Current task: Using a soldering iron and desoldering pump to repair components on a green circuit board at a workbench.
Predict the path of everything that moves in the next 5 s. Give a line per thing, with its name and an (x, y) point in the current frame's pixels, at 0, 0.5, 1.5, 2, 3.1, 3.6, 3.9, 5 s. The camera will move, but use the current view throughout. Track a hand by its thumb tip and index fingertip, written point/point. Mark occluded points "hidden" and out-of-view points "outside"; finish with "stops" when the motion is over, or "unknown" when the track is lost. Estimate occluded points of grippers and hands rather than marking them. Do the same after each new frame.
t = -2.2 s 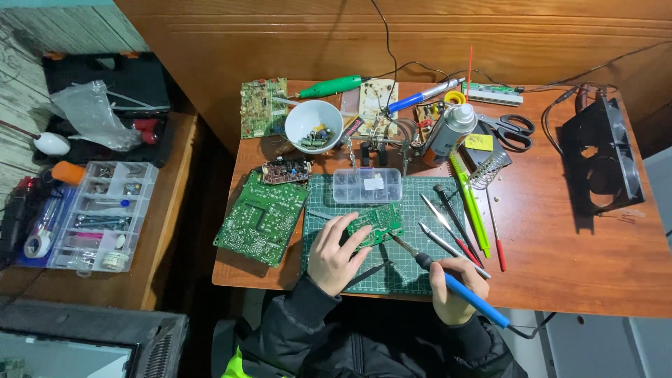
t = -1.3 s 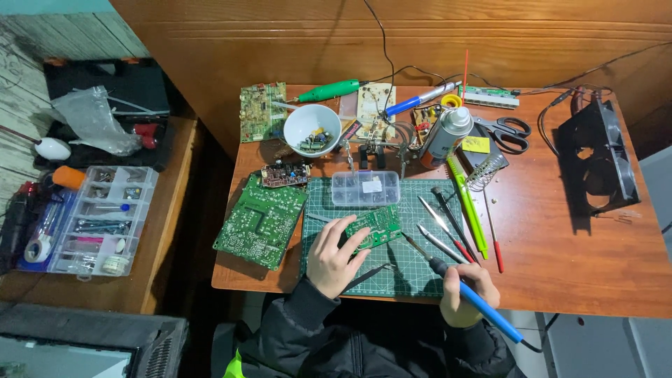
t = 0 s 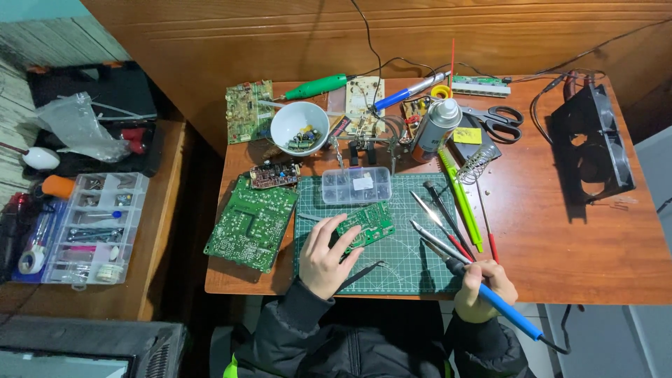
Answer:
blue-handled soldering iron: (479, 288) (463, 287) (430, 281) (431, 284) (425, 287) (425, 287) (428, 287) (431, 285)
right hand: (474, 266)/(469, 267) (456, 272)/(452, 272) (419, 263)/(418, 267) (420, 265)/(419, 271) (412, 267)/(413, 275) (412, 268)/(415, 274) (414, 268)/(416, 274) (420, 266)/(420, 273)

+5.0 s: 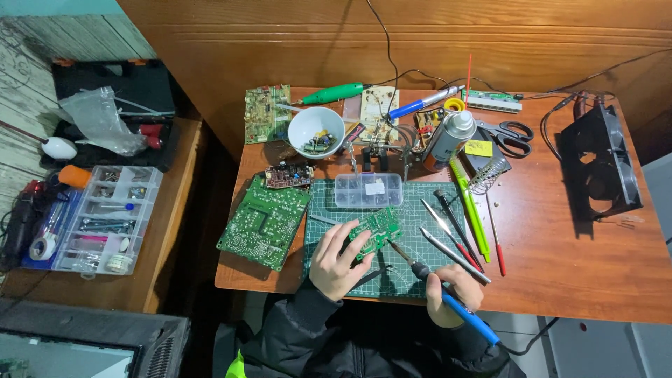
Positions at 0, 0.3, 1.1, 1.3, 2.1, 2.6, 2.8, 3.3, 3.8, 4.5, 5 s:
blue-handled soldering iron: (441, 292) (440, 292) (441, 290) (443, 290) (446, 285) (453, 282) (455, 282) (452, 276) (450, 282) (443, 283) (446, 285)
right hand: (431, 272)/(431, 280) (429, 272)/(428, 278) (431, 272)/(430, 277) (432, 272)/(432, 276) (438, 268)/(438, 274) (444, 265)/(442, 270) (449, 269)/(445, 266) (437, 264)/(441, 259) (435, 266)/(439, 267) (427, 267)/(432, 271) (429, 268)/(435, 273)

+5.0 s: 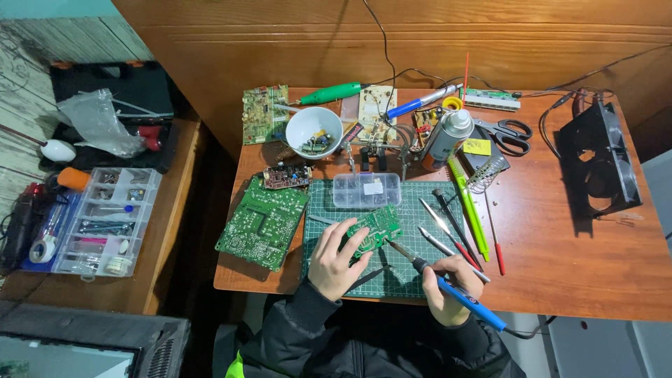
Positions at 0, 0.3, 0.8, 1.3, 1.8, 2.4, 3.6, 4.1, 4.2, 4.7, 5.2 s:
right hand: (427, 267)/(433, 273) (430, 267)/(436, 273) (427, 269)/(432, 273) (427, 267)/(433, 271) (428, 267)/(432, 271) (427, 266)/(431, 270) (435, 262)/(437, 266) stops

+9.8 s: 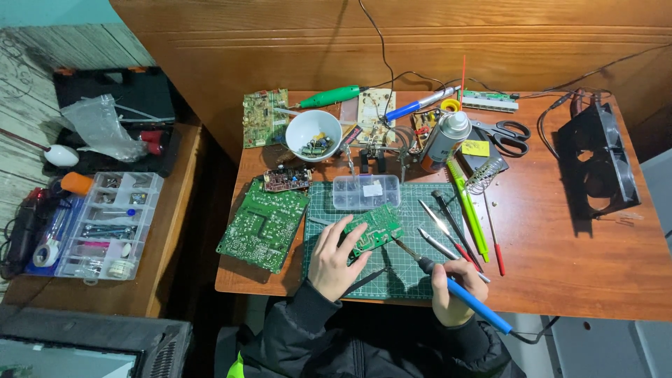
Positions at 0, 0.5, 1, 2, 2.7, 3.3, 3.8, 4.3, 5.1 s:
blue-handled soldering iron: (452, 285) (449, 284) (446, 282) (448, 281) (448, 281) (449, 284) (444, 286) (441, 290) (438, 292)
right hand: (438, 266)/(441, 271) (436, 268)/(441, 272) (433, 264)/(435, 268) (436, 264)/(438, 268) (436, 263)/(438, 269) (437, 266)/(440, 271) (431, 266)/(434, 272) (426, 272)/(430, 275) (421, 271)/(423, 277)

